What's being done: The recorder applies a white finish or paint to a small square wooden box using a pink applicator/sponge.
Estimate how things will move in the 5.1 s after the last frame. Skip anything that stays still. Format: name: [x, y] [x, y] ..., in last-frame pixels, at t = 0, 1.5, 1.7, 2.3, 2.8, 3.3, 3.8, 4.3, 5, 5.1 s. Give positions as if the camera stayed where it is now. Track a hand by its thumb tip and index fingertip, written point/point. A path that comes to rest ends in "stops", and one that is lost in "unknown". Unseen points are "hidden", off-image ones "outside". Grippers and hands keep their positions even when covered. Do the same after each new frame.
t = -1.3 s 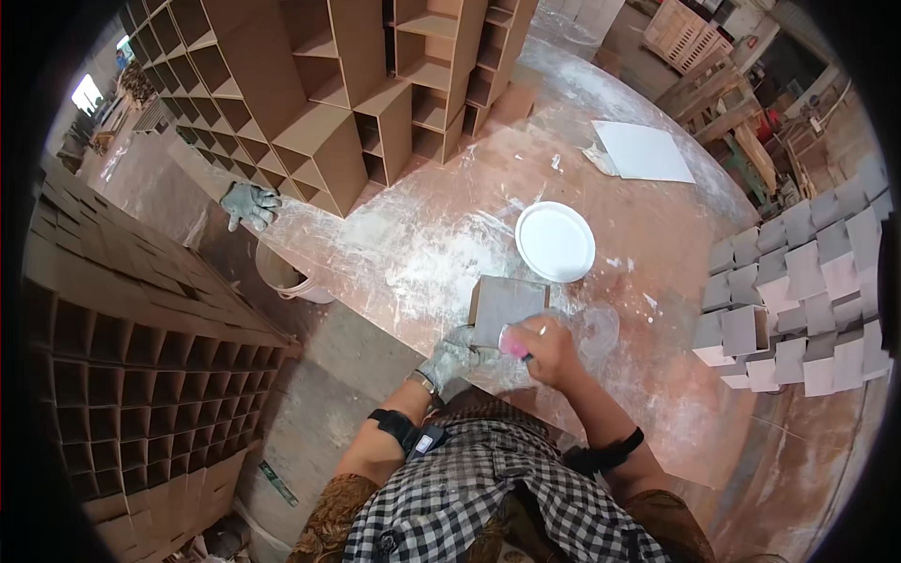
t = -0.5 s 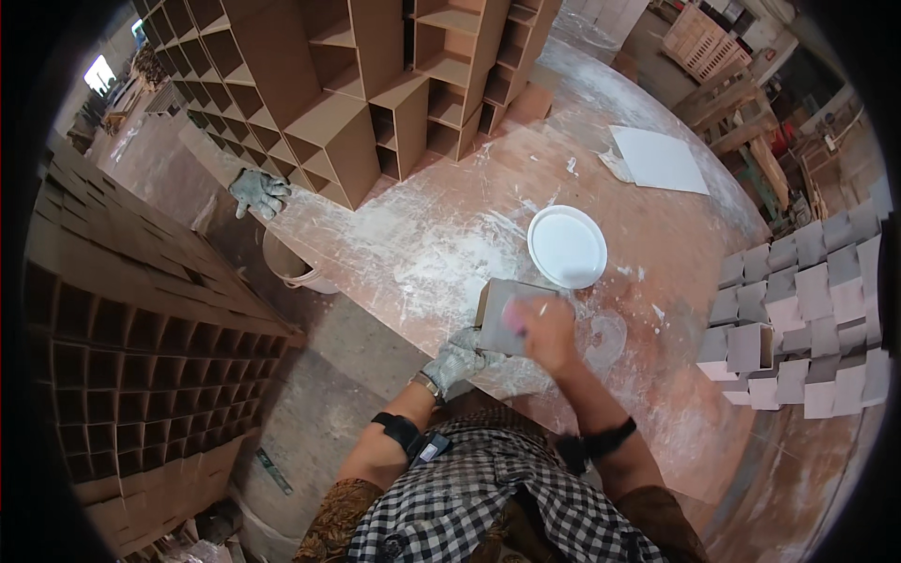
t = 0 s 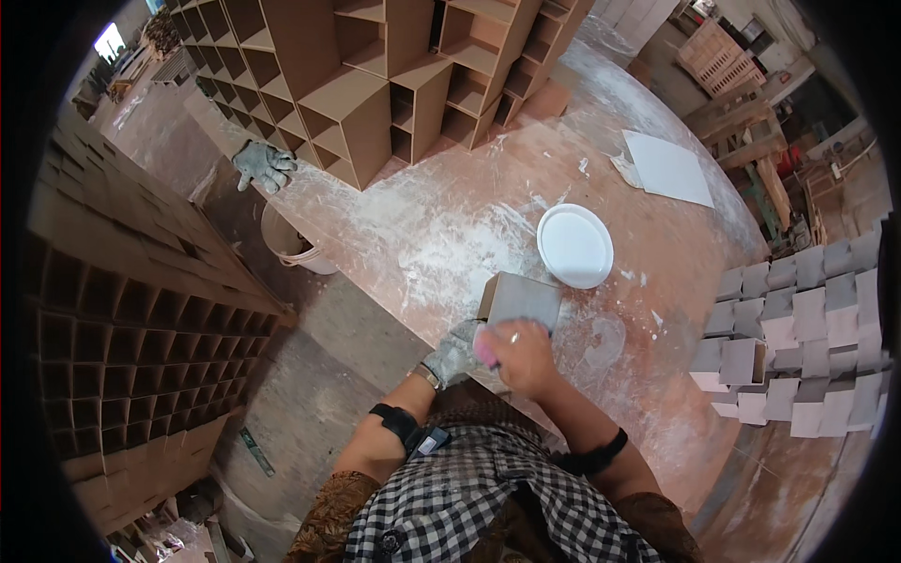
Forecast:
small square wooden box: [517, 307] [518, 299] [516, 307] [517, 311] [520, 310] [518, 310] [516, 304] [532, 313] [501, 322] [499, 303]
pink paint applicator: [487, 348] [594, 331] [561, 289] [565, 298] [570, 276] [578, 294] [557, 388] [574, 387] [574, 373] [579, 363]
left hand: [493, 355]/[498, 334] [521, 351]/[508, 341] [518, 354]/[506, 342] [513, 355]/[505, 345] [519, 358]/[505, 347] [513, 356]/[502, 346] [507, 350]/[507, 337] [534, 342]/[528, 333] [466, 327]/[475, 307] [460, 306]/[473, 297]
right hand: [500, 353]/[486, 334] [593, 311]/[592, 302] [561, 294]/[561, 280] [563, 297]/[570, 294] [568, 276]/[575, 279] [568, 296]/[570, 290] [552, 387]/[558, 378] [596, 368]/[582, 363] [595, 354]/[584, 346] [598, 341]/[588, 334]

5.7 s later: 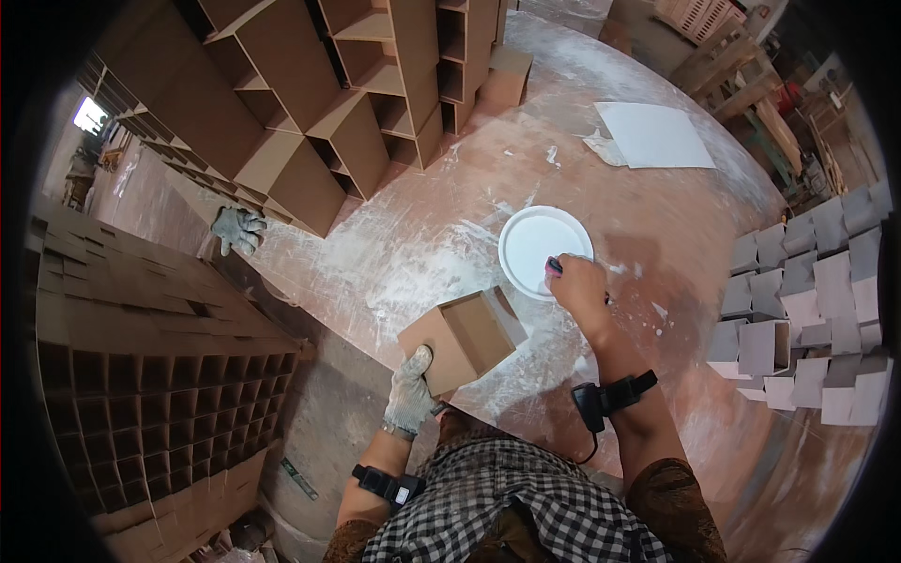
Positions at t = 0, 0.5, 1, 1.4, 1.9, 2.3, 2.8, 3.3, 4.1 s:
pink paint applicator: [553, 270] [572, 276] [507, 348] [481, 350] [508, 340] [482, 348] [467, 320] [482, 316] [443, 324]
right hand: [555, 271]/[562, 266] [573, 269]/[578, 266] [507, 345]/[509, 329] [483, 343]/[484, 326] [507, 330]/[511, 319] [484, 338]/[484, 320] [460, 310]/[466, 298] [479, 321]/[478, 301] [444, 326]/[441, 309]

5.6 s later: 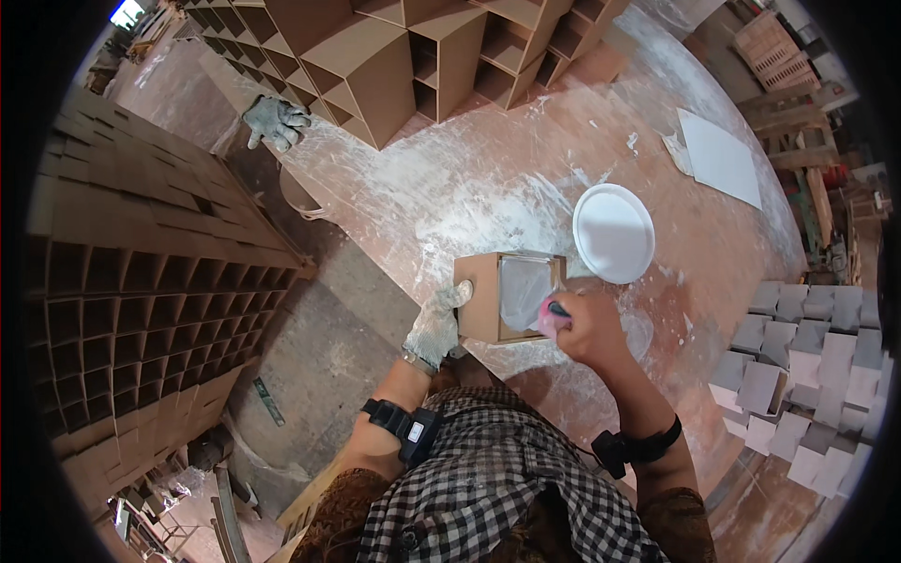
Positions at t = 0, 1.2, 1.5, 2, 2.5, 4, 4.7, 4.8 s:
pink paint applicator: [550, 317] [505, 312] [532, 327] [529, 272] [541, 321] [575, 307] [545, 328] [547, 330]
left hand: [467, 286]/[476, 277] [466, 271]/[477, 263] [477, 261]/[489, 262] [477, 254]/[485, 259] [465, 272]/[479, 262] [499, 266]/[509, 267] [505, 270]/[516, 268] [506, 269]/[517, 268]
right hand: [563, 321]/[557, 309] [526, 317]/[505, 298] [549, 328]/[527, 313] [534, 285]/[529, 260] [550, 331]/[544, 307] [574, 303]/[579, 288] [566, 326]/[549, 307] [566, 328]/[550, 309]

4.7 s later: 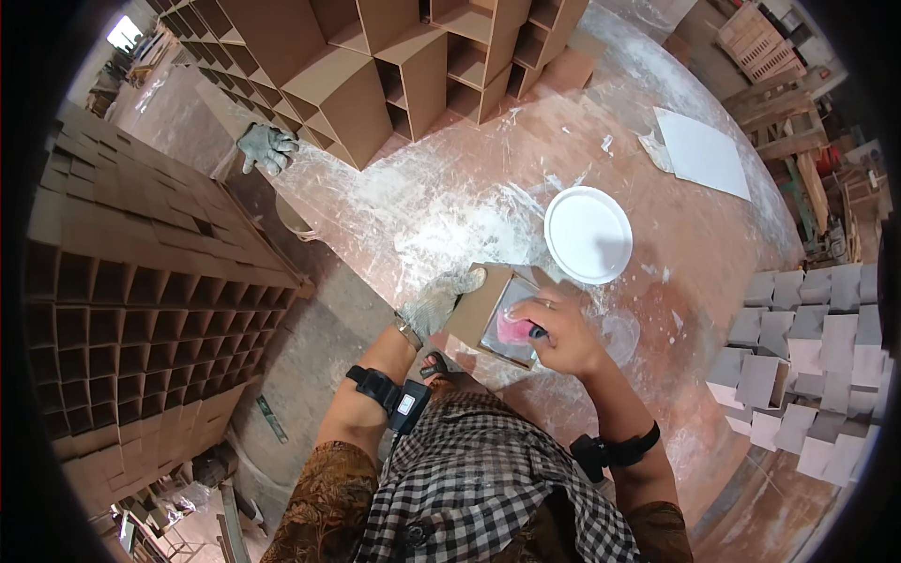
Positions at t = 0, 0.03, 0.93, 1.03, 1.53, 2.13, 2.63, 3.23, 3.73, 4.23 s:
small square wooden box: [497, 311] [497, 310] [499, 312] [497, 312] [501, 312] [502, 327] [495, 350] [504, 338] stops
pink paint applicator: [517, 328] [518, 330] [531, 297] [523, 298] [539, 348] [544, 319] [517, 350] [528, 369] [523, 318] [519, 335]
left hand: [479, 276]/[492, 274] [480, 275]/[492, 274] [484, 279]/[492, 281] [484, 278]/[493, 280] [469, 281]/[480, 279] [471, 314]/[480, 304] [475, 308]/[492, 305] [452, 332]/[467, 325] [461, 325]/[468, 322] [466, 321]/[474, 319]
right hand: [538, 325]/[518, 307] [538, 328]/[519, 309] [529, 304]/[531, 277] [534, 307]/[527, 279] [542, 360]/[536, 336] [535, 311]/[548, 294] [520, 359]/[511, 338] [530, 375]/[527, 352] [530, 327]/[529, 301] [533, 340]/[520, 328]

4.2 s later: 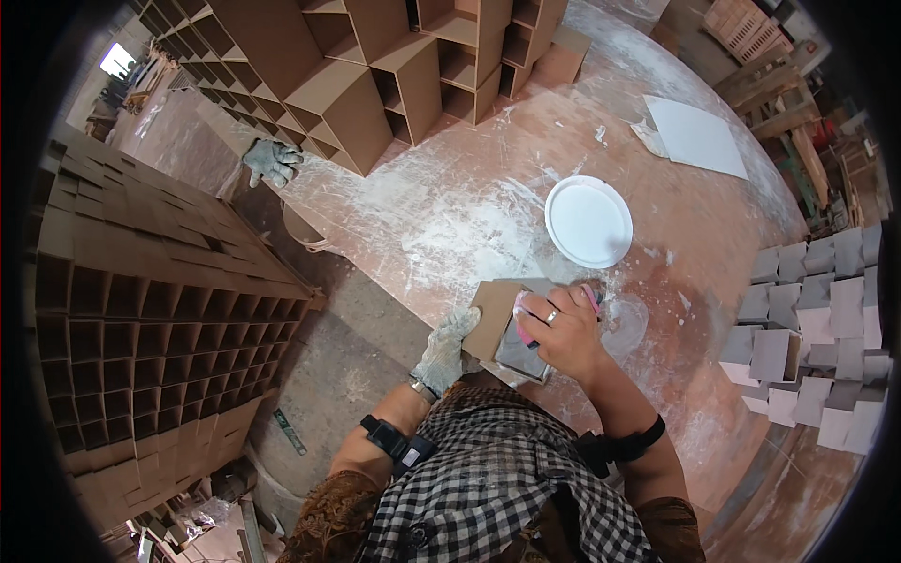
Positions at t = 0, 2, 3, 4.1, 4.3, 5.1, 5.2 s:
small square wooden box: [507, 328] [520, 311] [524, 314] [533, 305] [522, 298] [513, 309] [511, 309]
pink paint applicator: [527, 321] [562, 291] [558, 297] [581, 370] [530, 347] [535, 378] [552, 357]
left hand: [475, 313]/[482, 312] [489, 277]/[499, 286] [492, 281]/[505, 291] [490, 270]/[499, 272] [485, 267]/[495, 272] [478, 274]/[495, 283] [473, 275]/[488, 282]
right hand: [540, 325]/[527, 314] [564, 286]/[572, 269] [547, 298]/[555, 275] [569, 374]/[581, 357] [538, 362]/[545, 339] [542, 375]/[547, 359] [557, 354]/[564, 337]

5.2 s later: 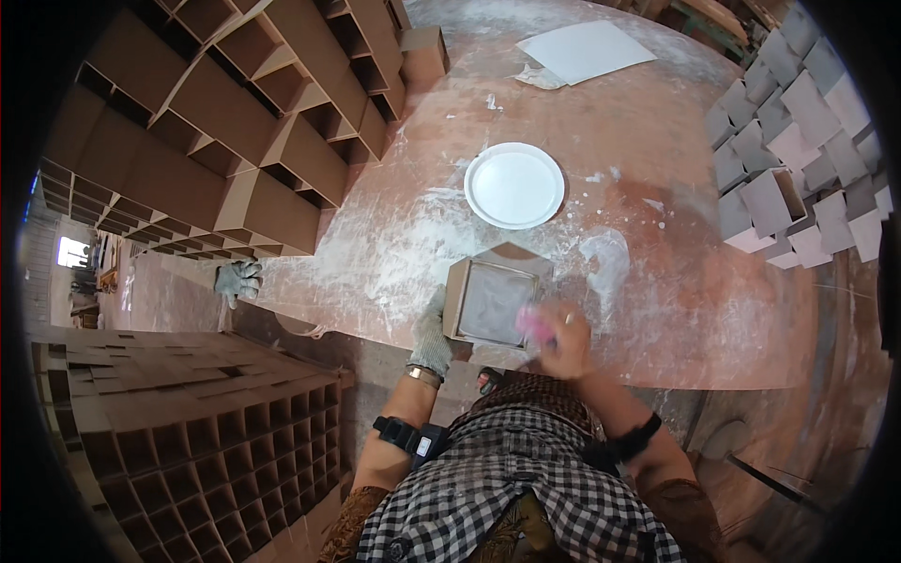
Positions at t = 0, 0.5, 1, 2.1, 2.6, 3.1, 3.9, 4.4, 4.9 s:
small square wooden box: [490, 301] [488, 300] [493, 299] [497, 304] [503, 313] [473, 284] [471, 292] [490, 269] [479, 256]
pink paint applicator: [536, 327] [539, 348] [538, 356] [558, 274] [468, 282] [622, 332] [581, 310] [488, 242] [503, 268]
left hand: [440, 289]/[459, 288] [440, 293]/[460, 292] [442, 294]/[463, 292] [445, 300]/[466, 296] [455, 304]/[467, 297] [417, 296]/[434, 288] [408, 277]/[428, 268] [452, 233]/[475, 232] [488, 246]/[498, 236]
right hand: [541, 322]/[537, 302] [545, 353]/[541, 333] [544, 354]/[541, 334] [559, 272]/[567, 252] [470, 268]/[473, 250] [639, 299]/[633, 295] [582, 288]/[580, 274] [494, 252]/[487, 222] [501, 279]/[492, 254]

